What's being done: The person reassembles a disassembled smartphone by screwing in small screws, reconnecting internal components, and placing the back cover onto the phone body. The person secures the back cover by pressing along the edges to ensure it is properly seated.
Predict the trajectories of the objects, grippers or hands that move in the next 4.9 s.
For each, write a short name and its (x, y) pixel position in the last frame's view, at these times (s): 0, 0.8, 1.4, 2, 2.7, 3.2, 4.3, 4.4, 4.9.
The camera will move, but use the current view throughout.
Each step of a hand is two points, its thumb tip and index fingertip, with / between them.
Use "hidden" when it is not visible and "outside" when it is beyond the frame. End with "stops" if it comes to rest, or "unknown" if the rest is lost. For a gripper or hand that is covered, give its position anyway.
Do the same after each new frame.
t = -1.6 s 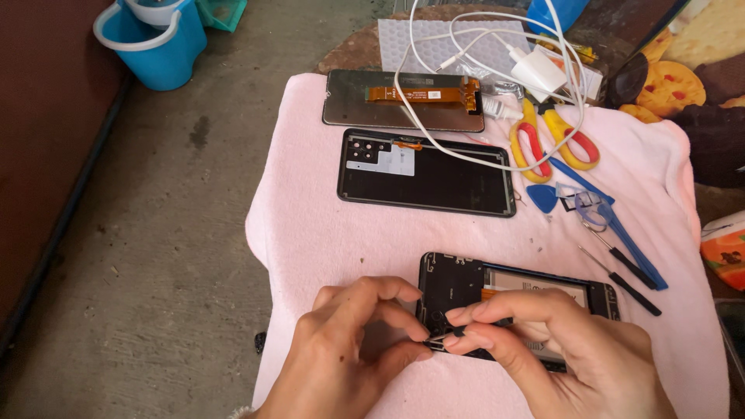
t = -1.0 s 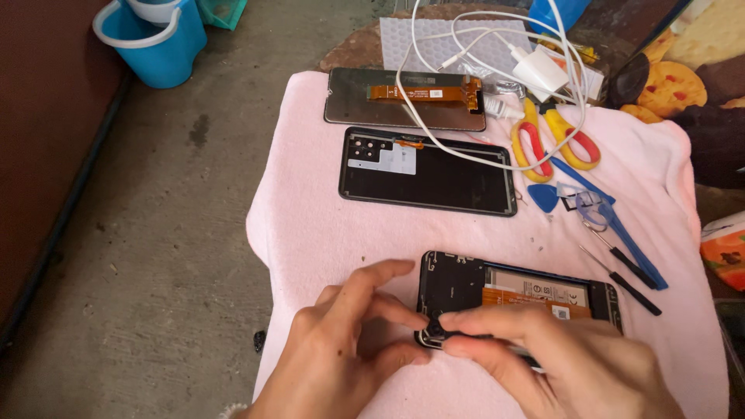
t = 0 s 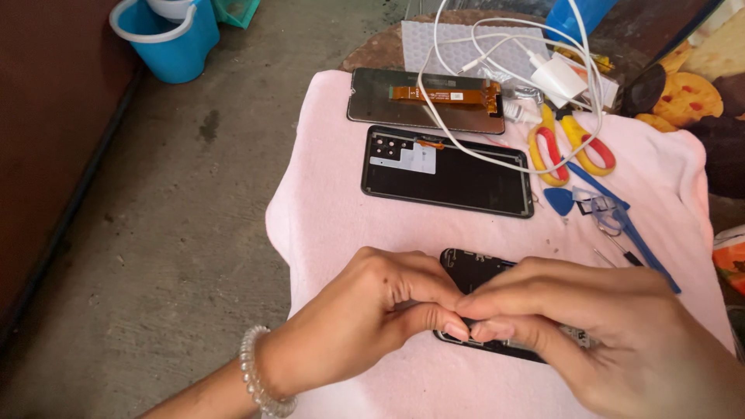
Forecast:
small black-handled precision screwdriver: (469, 325) (503, 321) (528, 318) (678, 252) (638, 271) (608, 312) (585, 323) (578, 325) (573, 325)
left hand: (461, 329)/(472, 319) (438, 363)/(455, 249) (434, 385)/(455, 243) (535, 232)/(546, 224) (532, 258)/(534, 248) (529, 306)/(527, 301) (513, 318)/(509, 305) (513, 318)/(511, 305) (493, 326)/(512, 318)
right hand: (490, 338)/(472, 309) (458, 332)/(509, 331) (499, 323)/(534, 318) (710, 258)/(706, 249) (656, 274)/(661, 261) (657, 307)/(657, 296) (620, 334)/(614, 313) (611, 333)/(600, 312) (618, 339)/(610, 325)

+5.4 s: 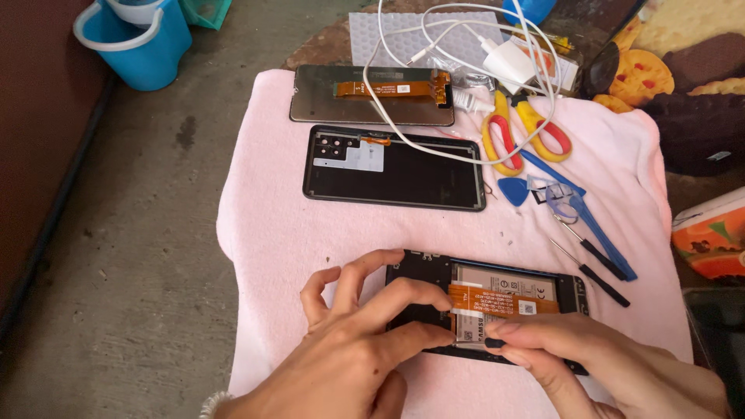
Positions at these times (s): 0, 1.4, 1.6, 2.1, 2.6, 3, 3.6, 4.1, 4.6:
small black-handled precision screwdriver: (498, 343) hidden hidden (519, 340) (508, 344) (498, 347) (496, 335) (509, 333) (606, 251)
left hand: (380, 382)/(443, 350) (421, 377)/(457, 343) (466, 353)/(472, 347) (432, 335)/(479, 306) (458, 362)/(453, 333) (456, 354)/(470, 342) (419, 376)/(454, 279) (388, 393)/(422, 238) (401, 366)/(418, 234)
right hand: (516, 345)/(516, 326) (466, 310)/(494, 330) (476, 328)/(491, 314) (482, 349)/(505, 335) (463, 337)/(518, 345) (498, 359)/(487, 327) (497, 351)/(499, 322) (493, 343)/(509, 322) (620, 269)/(626, 249)

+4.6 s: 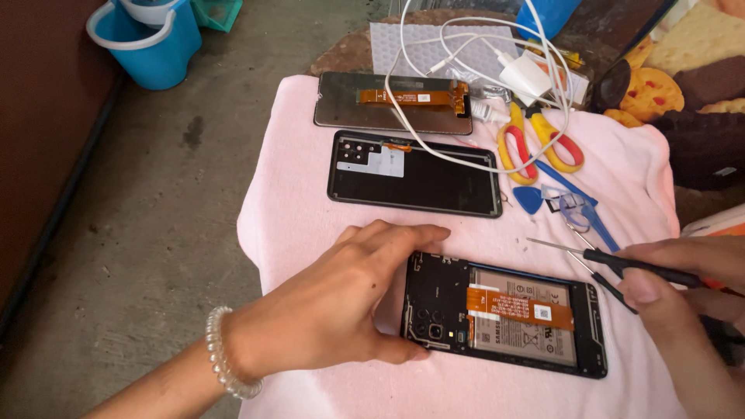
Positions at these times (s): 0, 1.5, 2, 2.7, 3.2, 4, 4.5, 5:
small black-handled precision screwdriver: (612, 260) (592, 220) (645, 207) (667, 213) (657, 210) (647, 213) (643, 218) (656, 225)
left hand: (414, 364)/(433, 237) (417, 366)/(439, 235) (484, 240)/(492, 231) (492, 247)/(491, 233) (395, 298)/(401, 286) (389, 304)/(393, 291) (391, 303)/(402, 285) (408, 312)/(414, 298)
right hand: (626, 277)/(632, 257) (621, 221)/(625, 206) (659, 206)/(675, 187) (685, 210)/(696, 195) (672, 211)/(693, 192) (662, 210)/(679, 193) (658, 210)/(672, 195) (661, 228)/(663, 213)

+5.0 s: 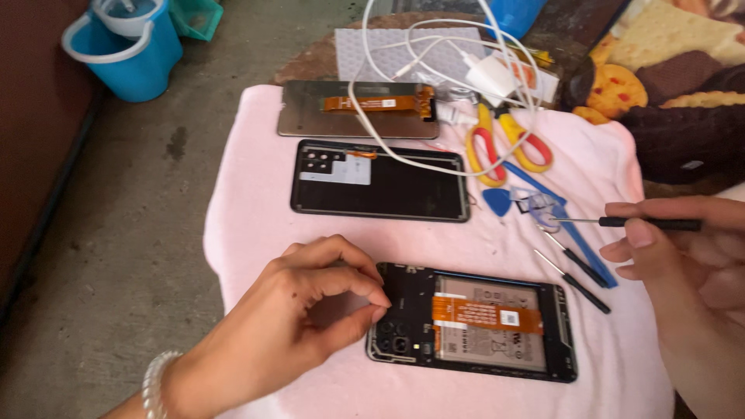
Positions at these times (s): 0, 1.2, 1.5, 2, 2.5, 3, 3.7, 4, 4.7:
small black-handled precision screwdriver: (622, 222) (662, 302) (658, 305) (574, 325) (575, 323) (579, 322) (579, 323) (585, 321) (579, 324)
left hand: (376, 323)/(382, 308) (528, 352)/(536, 337) (527, 351)/(537, 336) (527, 365)/(540, 339) (528, 365)/(538, 340) (528, 367)/(536, 342) (531, 367)/(540, 344) stops
right hand: (626, 225)/(629, 209) (675, 310)/(692, 288) (683, 316)/(704, 296) (585, 329)/(578, 301) (589, 327)/(585, 302) (590, 327)/(589, 300) (593, 327)/(591, 304) (598, 324)/(600, 299) (589, 328)/(586, 307)

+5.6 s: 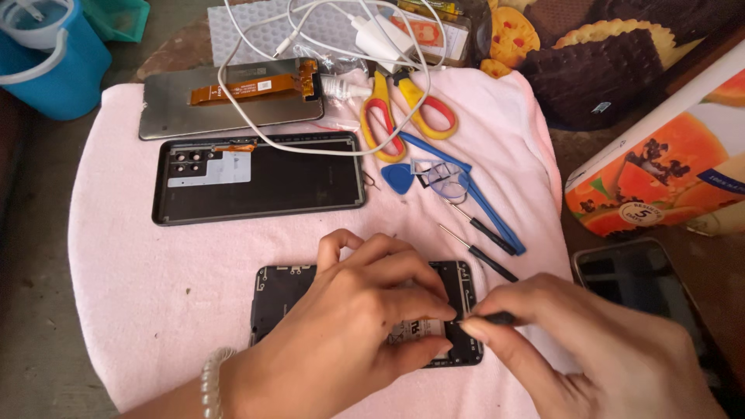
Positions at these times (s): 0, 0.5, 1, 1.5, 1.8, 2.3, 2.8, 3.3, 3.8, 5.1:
small black-handled precision screwdriver: (489, 319) (499, 316) (509, 313) (491, 297) (498, 301) (498, 314) (490, 315) (505, 300) (581, 214) (417, 255)
left hand: (444, 357)/(445, 329) (480, 330)/(469, 313) (466, 336)/(486, 305) (478, 322)/(485, 301) (475, 324)/(483, 306) (423, 259)/(439, 265) (406, 261)/(423, 262) (372, 230)/(388, 228) (381, 202)/(391, 198) (222, 316)/(217, 305)
right hand: (483, 326)/(498, 306) (487, 303)/(524, 303) (491, 319)/(504, 302) (509, 307)/(493, 275) (514, 305)/(507, 282) (525, 307)/(530, 307) (499, 309)/(525, 321) (527, 295)/(545, 298) (640, 226)/(645, 219) (447, 235)/(445, 228)

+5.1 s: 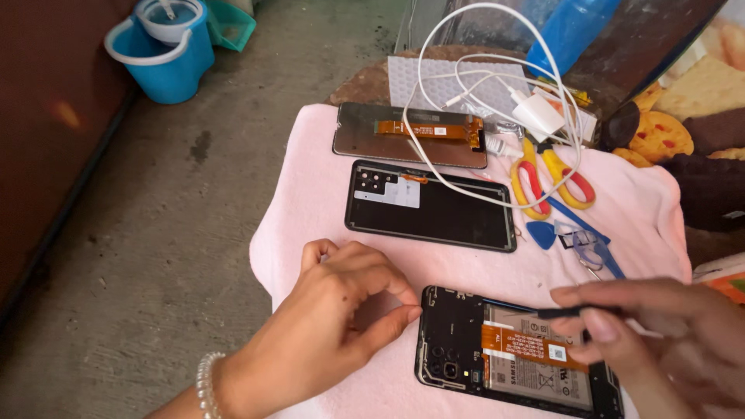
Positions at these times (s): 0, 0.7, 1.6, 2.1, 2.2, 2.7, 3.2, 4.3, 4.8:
small black-handled precision screwdriver: (552, 313) (500, 312) (499, 307) (494, 314) (494, 317) (482, 338) (466, 339) hidden (459, 325)
left hand: (409, 326)/(404, 315) (432, 319)/(423, 313) (427, 314)/(421, 311) (427, 317)/(421, 315) (431, 325)/(427, 320) (378, 373)/(427, 350) (375, 380)/(417, 348) (437, 336)/(447, 313) (449, 339)/(457, 338)
right hand: (593, 303)/(582, 296) (542, 320)/(542, 302) (546, 319)/(542, 309) (538, 328)/(534, 312) (538, 328)/(536, 313) (516, 347)/(507, 335) (506, 349)/(492, 331) (434, 291)/(491, 336) (462, 348)/(462, 321)

